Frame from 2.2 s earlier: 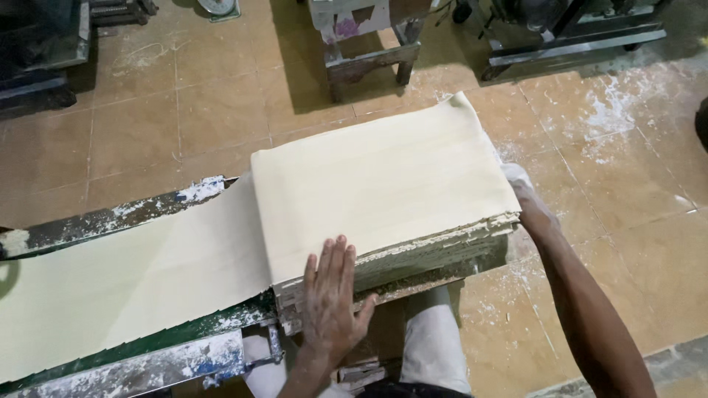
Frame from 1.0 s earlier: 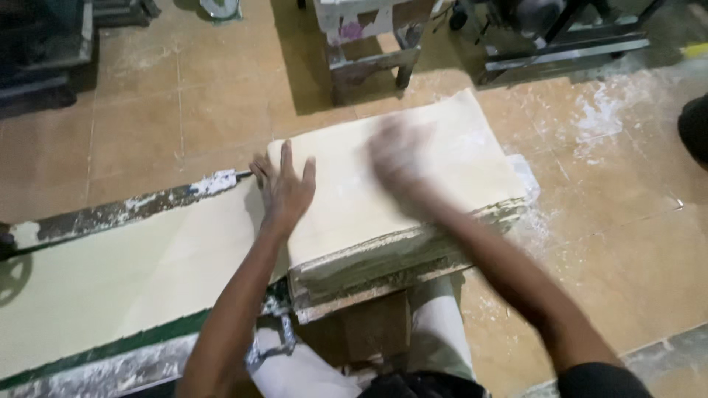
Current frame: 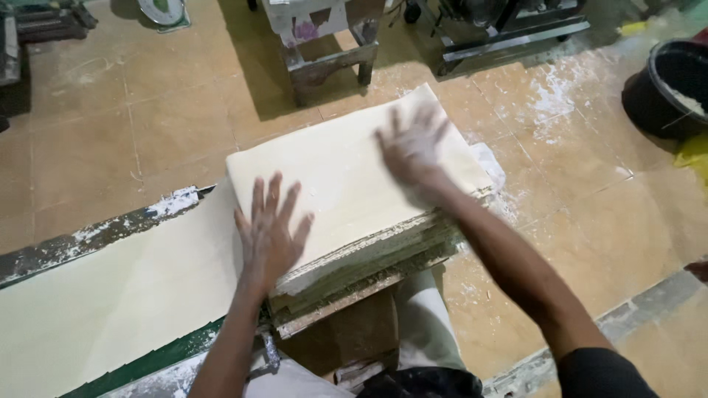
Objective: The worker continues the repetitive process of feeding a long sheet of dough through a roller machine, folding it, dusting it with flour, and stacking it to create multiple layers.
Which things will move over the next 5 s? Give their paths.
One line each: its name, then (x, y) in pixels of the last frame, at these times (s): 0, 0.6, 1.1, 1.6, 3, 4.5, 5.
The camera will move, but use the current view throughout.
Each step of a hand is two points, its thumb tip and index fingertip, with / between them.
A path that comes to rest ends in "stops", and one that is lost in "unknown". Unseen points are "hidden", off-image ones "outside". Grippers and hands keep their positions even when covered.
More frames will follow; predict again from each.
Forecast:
long pale dough sheet: (254, 232) (242, 248) (216, 263) (184, 278) (247, 228) (256, 235) (256, 235)
left hand: (308, 221)/(296, 191) (180, 312)/(148, 296) (114, 365)/(84, 392) (73, 364)/outside (504, 203)/(497, 193) (517, 279)/(515, 245) (339, 246)/(325, 219)
right hand: (371, 148)/(386, 125) (159, 298)/(142, 274) (70, 301)/(74, 285) (65, 275)/(78, 275) (387, 102)/(387, 98) (477, 194)/(476, 195) (503, 152)/(488, 141)

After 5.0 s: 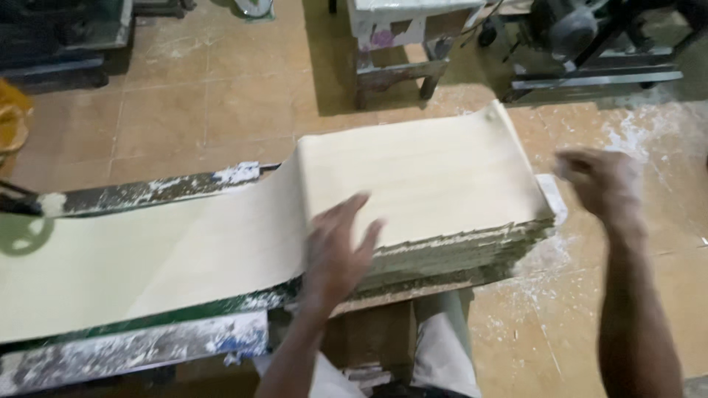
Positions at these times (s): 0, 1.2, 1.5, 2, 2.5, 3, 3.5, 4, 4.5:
long pale dough sheet: (299, 216) (286, 220) (277, 224) (288, 221) (268, 226) (265, 240) (236, 244) (194, 246) (191, 213)
left hand: (388, 233)/(378, 205) (314, 188)/(333, 164) (347, 163)/(337, 143) (365, 157)/(351, 136) (313, 225)/(308, 197) (156, 295)/(116, 301) (103, 312)/(95, 318) (93, 289)/(79, 275) (272, 176)/(273, 151)
right hand: (566, 179)/(552, 166) (424, 189)/(419, 170) (414, 158)/(419, 132) (385, 185)/(382, 155) (359, 202)/(364, 166) (143, 259)/(132, 235) (109, 222)/(118, 216) (124, 196)/(129, 196) (259, 50)/(240, 34)

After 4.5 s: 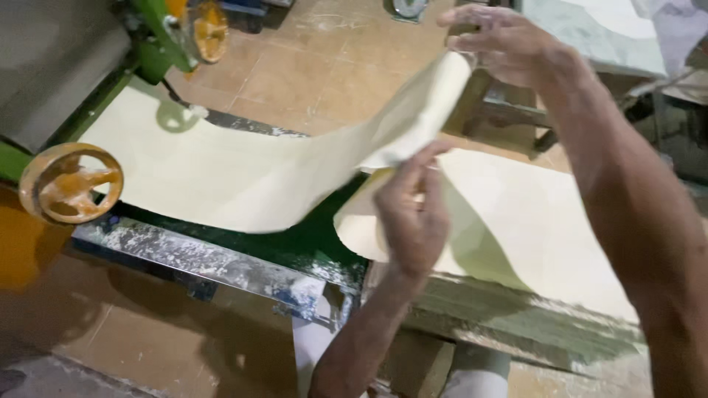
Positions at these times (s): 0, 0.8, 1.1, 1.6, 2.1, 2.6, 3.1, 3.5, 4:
long pale dough sheet: (321, 171) (399, 191) (432, 203) (432, 210) (439, 214) (424, 206) (414, 210) (420, 206) (408, 210)
left hand: (437, 172)/(450, 150) (694, 344)/(705, 320) outside/(704, 355) outside/(687, 376) (597, 339)/(587, 278) (575, 394)/(594, 375) (528, 341)/(535, 297) (491, 295)/(486, 281) (452, 271)/(456, 268)
right hand: (453, 53)/(441, 34) (627, 166)/(621, 159) (639, 183)/(640, 182) (636, 202)/(643, 188) (675, 258)/(693, 250) (635, 321)/(636, 323) (543, 243)/(554, 217) (522, 210)/(544, 187) (609, 224)/(639, 238)

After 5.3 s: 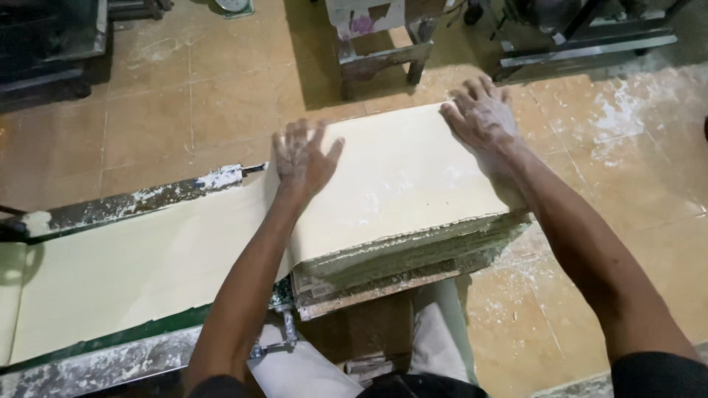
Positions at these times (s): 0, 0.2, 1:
long pale dough sheet: (282, 221) (282, 212) (263, 216)
left hand: (346, 147)/(324, 127) (398, 220)/(386, 182) (349, 200)/(332, 168)
right hand: (440, 108)/(448, 98) (418, 167)/(425, 135) (455, 153)/(469, 123)

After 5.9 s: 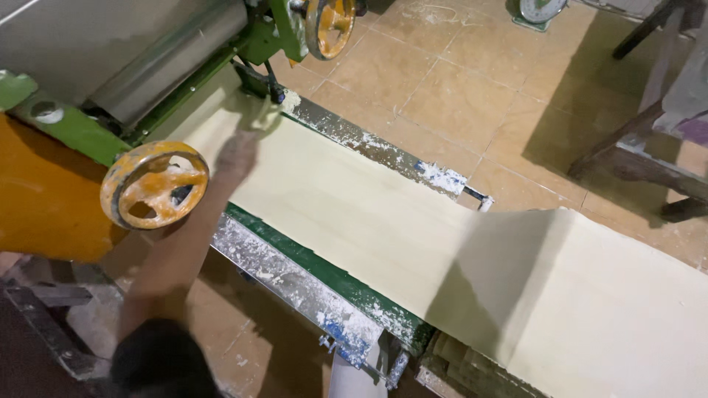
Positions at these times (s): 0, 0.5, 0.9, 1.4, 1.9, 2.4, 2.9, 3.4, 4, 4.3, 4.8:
long pale dough sheet: (409, 238) (381, 216) (408, 241) (391, 229) (388, 225) (416, 196) (538, 324) (543, 327) (520, 298) (516, 284) (561, 322)
left hand: (256, 151)/(262, 146) (288, 138)/(305, 130) (287, 207)/(258, 190) (297, 230)/(268, 227) (280, 194)/(264, 197) (508, 279)/(520, 265) outside outside (503, 237)/(497, 226) (544, 199)/(538, 184) (591, 385)/(600, 321)
right hand: (366, 302)/(361, 305) (499, 287)/(490, 278) unknown

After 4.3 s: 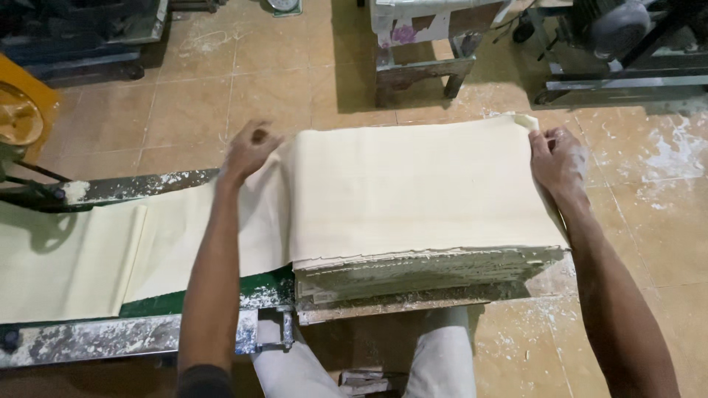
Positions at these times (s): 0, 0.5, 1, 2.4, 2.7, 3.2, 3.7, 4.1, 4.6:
long pale dough sheet: (304, 210) (303, 216) (300, 212) (305, 211) (303, 209) (302, 207) (297, 209) (293, 216) (257, 229)
left hand: (280, 143)/(277, 135) (346, 240)/(325, 198) (315, 312)/(317, 293) (345, 260)/(350, 223) (346, 262)/(351, 225) (346, 262)/(351, 226) (392, 227)/(384, 186) (361, 197)/(359, 165) (254, 270)/(236, 253)
right hand: (535, 139)/(544, 144) (576, 240)/(563, 230) (537, 207)/(534, 208) (524, 139)/(531, 139) (516, 131)/(543, 124) (517, 147)/(530, 124) (417, 185)/(423, 153) (386, 196)/(391, 168) (304, 186)/(307, 154)

